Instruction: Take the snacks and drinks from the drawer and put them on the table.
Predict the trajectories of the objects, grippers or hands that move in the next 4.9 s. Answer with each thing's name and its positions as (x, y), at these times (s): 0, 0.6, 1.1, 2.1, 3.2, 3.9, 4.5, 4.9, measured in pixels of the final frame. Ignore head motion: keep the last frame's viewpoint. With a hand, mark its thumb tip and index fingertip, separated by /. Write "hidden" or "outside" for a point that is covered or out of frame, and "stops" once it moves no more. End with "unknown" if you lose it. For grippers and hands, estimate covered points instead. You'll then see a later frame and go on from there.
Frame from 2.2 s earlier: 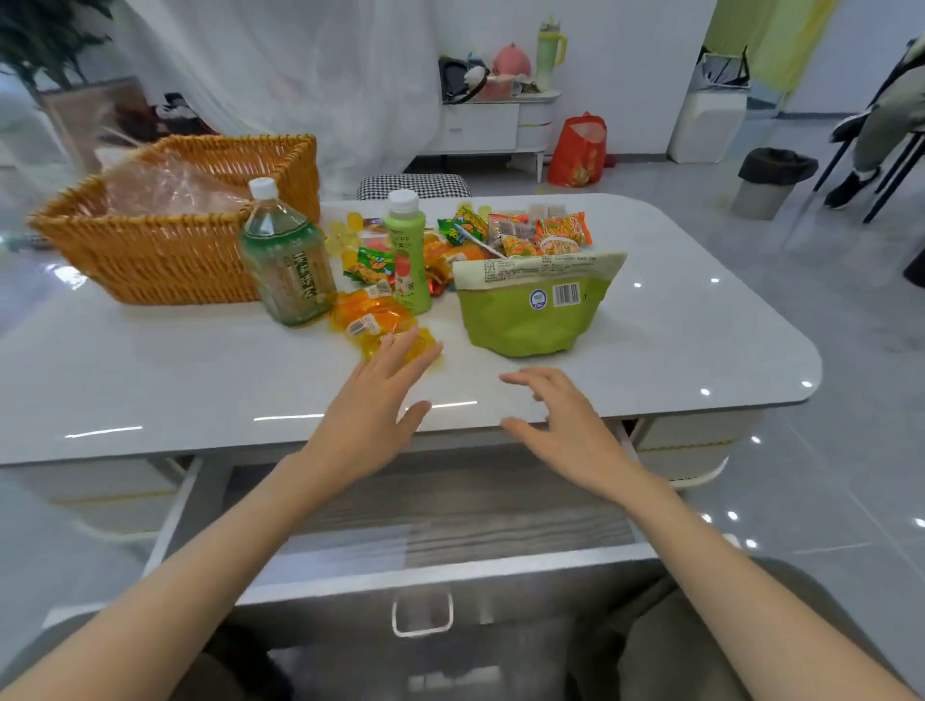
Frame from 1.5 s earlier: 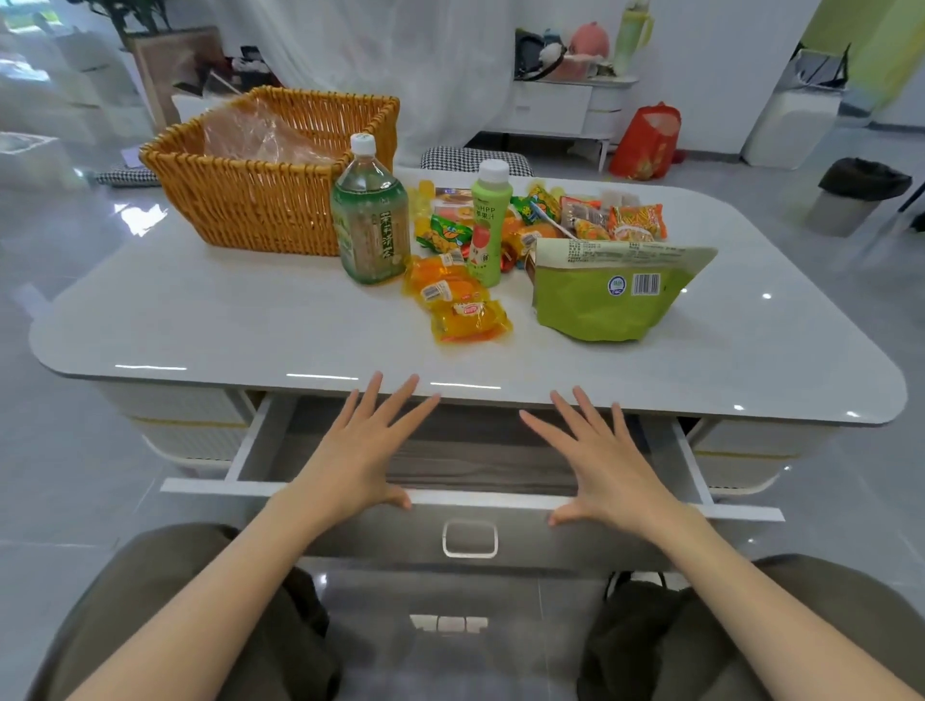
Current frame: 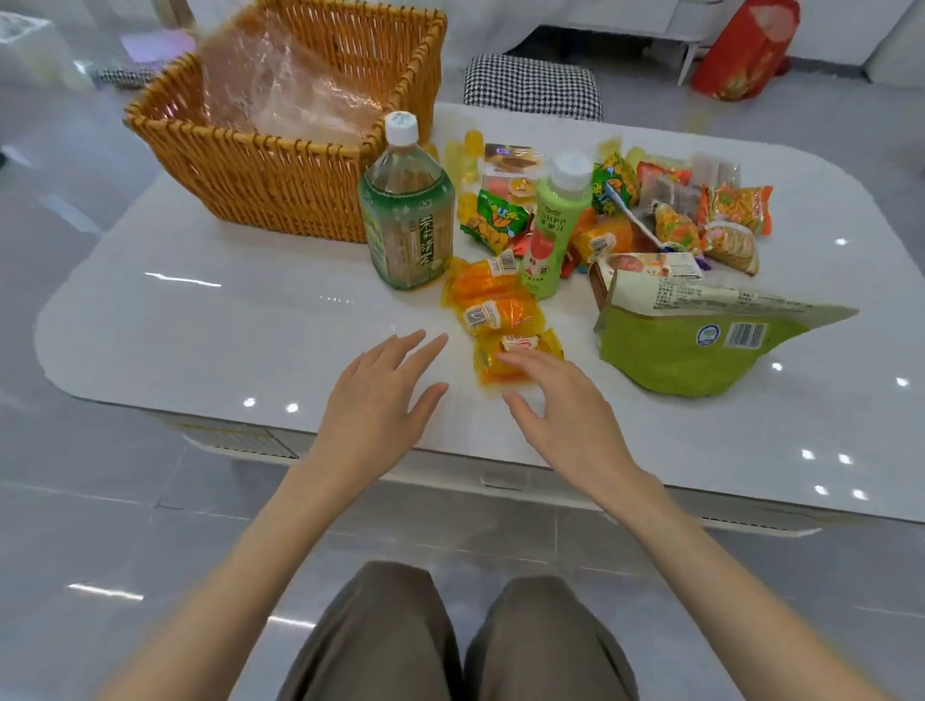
left hand: (442, 383)/(438, 334) outside unknown
right hand: (507, 390)/(496, 351) outside unknown

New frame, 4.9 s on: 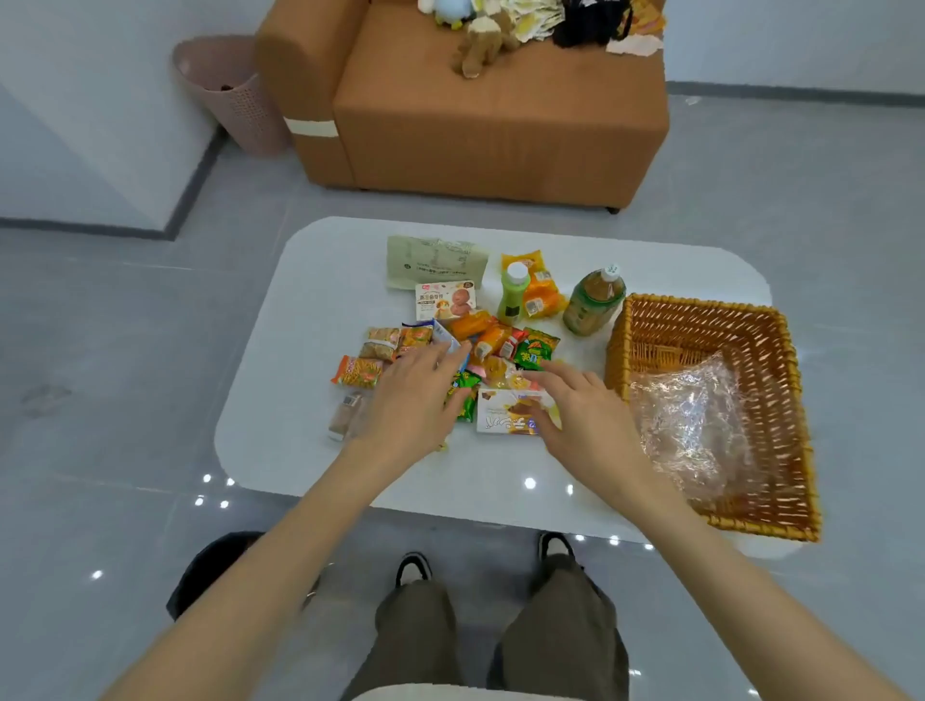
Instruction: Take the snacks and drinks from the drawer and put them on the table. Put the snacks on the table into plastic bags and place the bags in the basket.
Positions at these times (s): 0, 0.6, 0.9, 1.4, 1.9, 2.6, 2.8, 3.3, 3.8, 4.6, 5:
clear plastic bag: (701, 431) (701, 431) (701, 431) (701, 431) (701, 431) (737, 429) (735, 426) (733, 421) (763, 415) (538, 491) (463, 493)
left hand: (468, 382)/(466, 333) (466, 407)/(469, 376) (466, 415)/(468, 385) (469, 485)/(472, 452) (553, 514)/(563, 481) (649, 451)/(651, 415) (648, 453)/(650, 419) (646, 452)/(650, 421) (649, 460)/(662, 422) (478, 512)/(433, 447) (407, 510)/(399, 480)
right hand: (532, 409)/(526, 374) (489, 427)/(486, 402) (493, 430)/(492, 404) (524, 498)/(525, 472) (633, 540)/(645, 507) (736, 454)/(762, 447) (743, 458)/(758, 456) (740, 450)/(738, 439) (774, 456)/(791, 435) (573, 588)/(574, 575) (523, 546)/(524, 528)

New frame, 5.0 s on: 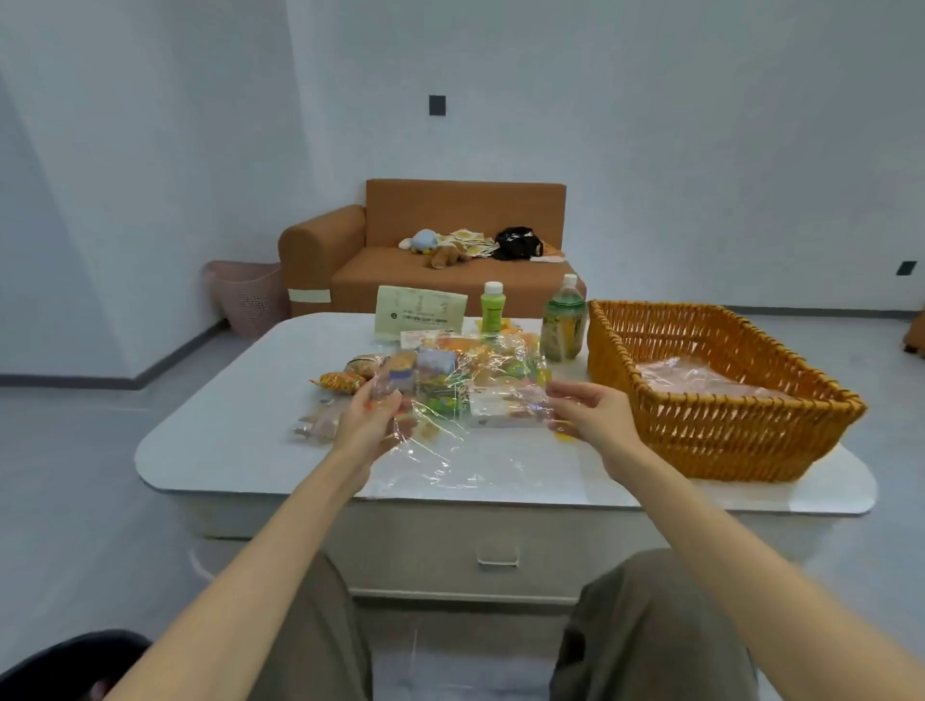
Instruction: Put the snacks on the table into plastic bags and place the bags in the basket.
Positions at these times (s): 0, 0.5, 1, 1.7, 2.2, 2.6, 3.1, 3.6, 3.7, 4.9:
clear plastic bag: (465, 412) (426, 435) (442, 465) (448, 439) (443, 453) (436, 473) (384, 466) (394, 490) stops
green snack packet: (442, 405) (442, 405) (442, 405) (442, 405) (442, 405) (442, 405) (442, 405) (442, 405) (441, 405) (529, 450)
left hand: (402, 395)/(392, 377) (367, 413)/(372, 402) (391, 410)/(406, 397) (401, 391)/(412, 388) (384, 404)/(398, 403) (378, 416)/(380, 406) (319, 420)/(324, 405) (344, 417)/(354, 418) (350, 415)/(358, 416) (352, 414)/(359, 414)
right hand: (551, 403)/(546, 387) (493, 423)/(485, 421) (430, 428)/(419, 422) (423, 446)/(447, 391) (412, 462)/(421, 400) (400, 484)/(412, 422) (430, 437)/(446, 388) (454, 406)/(449, 392) (450, 408)/(442, 393) (535, 433)/(536, 432)

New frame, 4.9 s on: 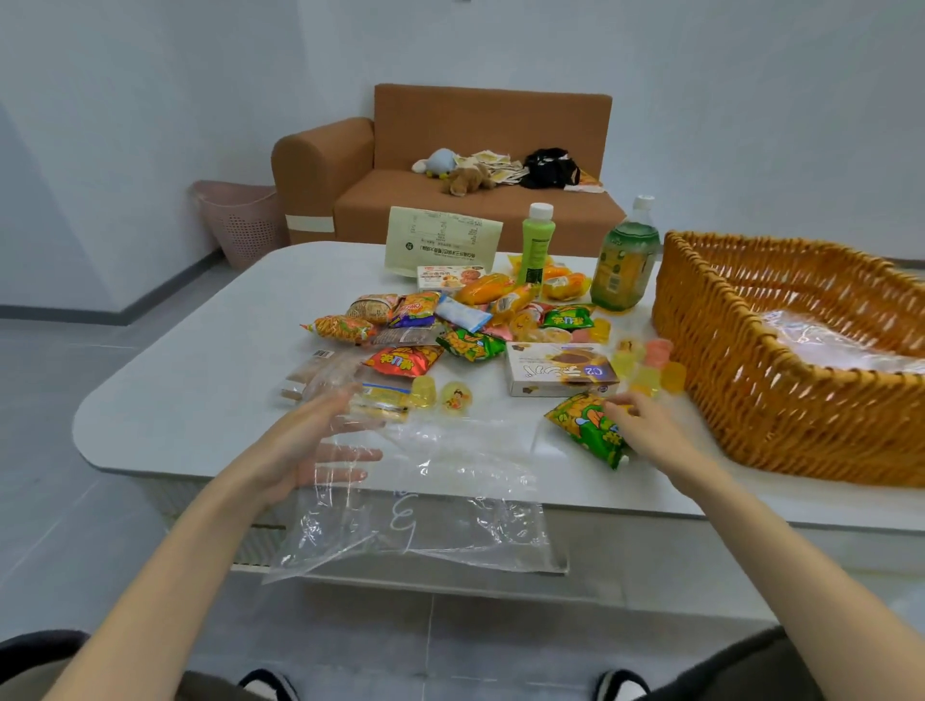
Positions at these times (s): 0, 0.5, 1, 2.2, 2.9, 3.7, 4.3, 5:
clear plastic bag: (419, 484) (413, 450) (416, 449) (499, 438) (517, 407) (446, 425) (413, 507) (426, 497)
green snack packet: (590, 428) (597, 399) (550, 440) (445, 469) (462, 424) (381, 450) (340, 493) (339, 480)
green snack packet: (471, 344) (471, 344) (471, 344) (471, 344) (471, 344) (471, 344) (457, 342) (525, 344)
left hand: (359, 382)/(368, 379) (335, 355)/(351, 355) (348, 355)/(364, 356) (417, 351)/(442, 356) (453, 365)/(466, 378) (361, 364)/(377, 368) (351, 400)/(356, 390) (346, 385)/(350, 381)
right hand: (606, 410)/(604, 407) (601, 380)/(606, 372) (545, 408)/(559, 396) (478, 444)/(485, 439) (492, 414)/(497, 413) (510, 385)/(504, 374) (461, 350)/(462, 329) (544, 335)/(548, 335)

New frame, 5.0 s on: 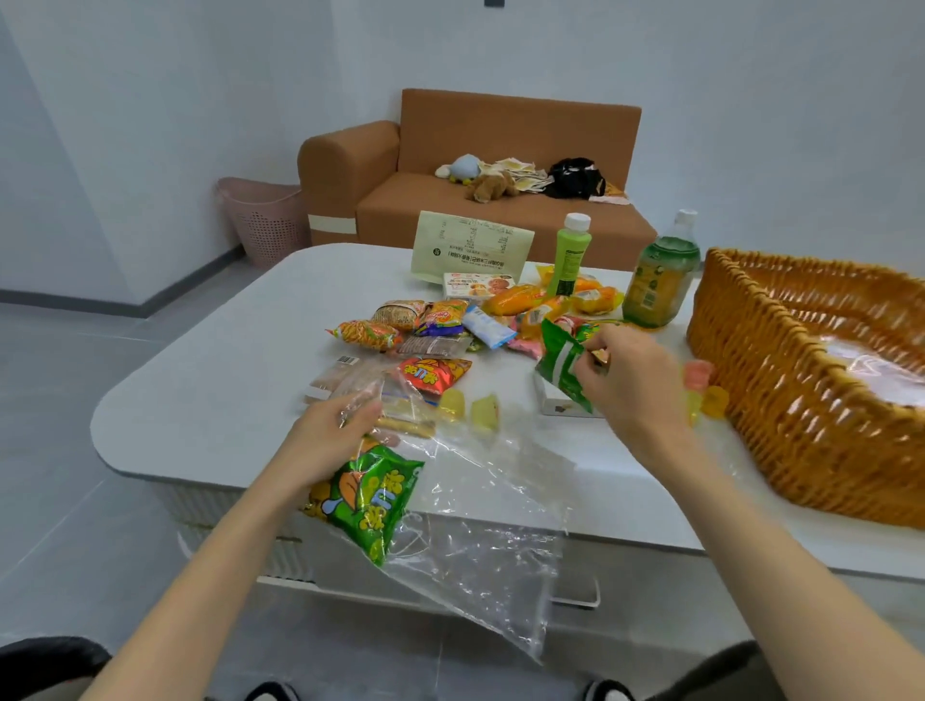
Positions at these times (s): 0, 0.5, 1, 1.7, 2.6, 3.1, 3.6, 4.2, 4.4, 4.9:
clear plastic bag: (455, 520) (482, 568) (478, 538) (452, 452) (557, 498) (563, 512) (549, 500) (432, 556) (427, 579) (418, 564)
green snack packet: (366, 497) (388, 530) (386, 510) (370, 470) (485, 539) (489, 549) (472, 532) (323, 553) (320, 567) (321, 559)
green snack packet: (568, 363) (590, 458) (581, 453) (593, 472) (517, 470) (507, 470) (495, 468) (362, 488) (362, 496) (363, 505)
left hand: (378, 397)/(380, 392) (414, 427)/(418, 414) (406, 406)/(414, 400) (348, 376)/(375, 383) (474, 419)/(483, 403) (500, 431)/(497, 417) (476, 413)/(478, 420) (367, 429)/(363, 412) (370, 445)/(373, 421) (385, 445)/(382, 415)
right hand: (588, 354)/(593, 354) (585, 444)/(568, 415) (573, 443)/(592, 407) (581, 461)/(584, 442) (527, 471)/(518, 471) (511, 464)/(509, 460) (499, 505)/(496, 455) (560, 436)/(563, 426) (493, 386)/(496, 365) (437, 381)/(415, 357)

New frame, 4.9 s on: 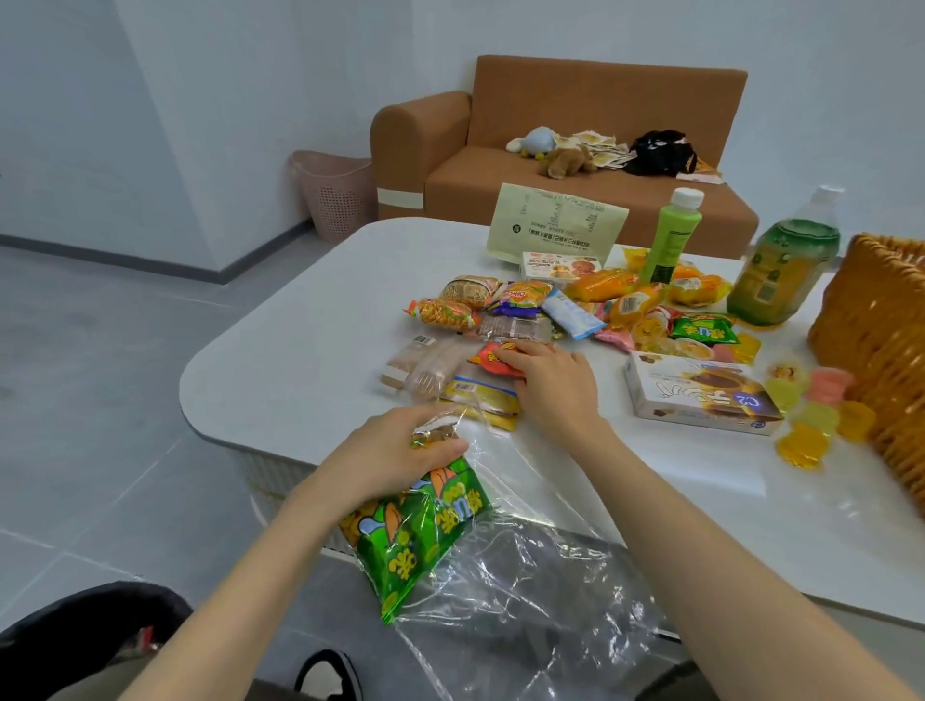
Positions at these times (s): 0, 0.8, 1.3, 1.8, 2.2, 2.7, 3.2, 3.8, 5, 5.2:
clear plastic bag: (499, 571) (544, 577) (580, 589) (578, 568) (550, 570) (548, 480) (629, 522) (651, 521) (676, 485) (665, 480)
green snack packet: (396, 552) (408, 545) (451, 558) (441, 537) (410, 537) (454, 507) (524, 544) (565, 567) (631, 523) (621, 520)
green snack packet: (441, 499) (463, 483) (507, 500) (496, 476) (464, 476) (474, 440) (546, 475) (582, 525) (636, 481) (630, 479)
red snack packet: (503, 358) (658, 394) (674, 454) (682, 459) (682, 426) (706, 506) (639, 457) (587, 449) (627, 431) (623, 431)
left hand: (468, 437)/(462, 403) (488, 427)/(481, 394) (527, 443)/(534, 417) (516, 419)/(503, 396) (484, 418)/(474, 384) (473, 388)/(468, 393) (567, 412)/(528, 380) (609, 484)/(569, 447) (628, 435)/(621, 409) (626, 440)/(628, 417)
right hand: (517, 369)/(494, 341) (714, 406)/(682, 396) (677, 467)/(668, 423) (675, 470)/(716, 449) (689, 431)/(682, 414) (718, 492)/(712, 464) (668, 459)/(643, 463) (621, 447)/(605, 435) (734, 454)/(690, 443) (698, 430)/(690, 429)

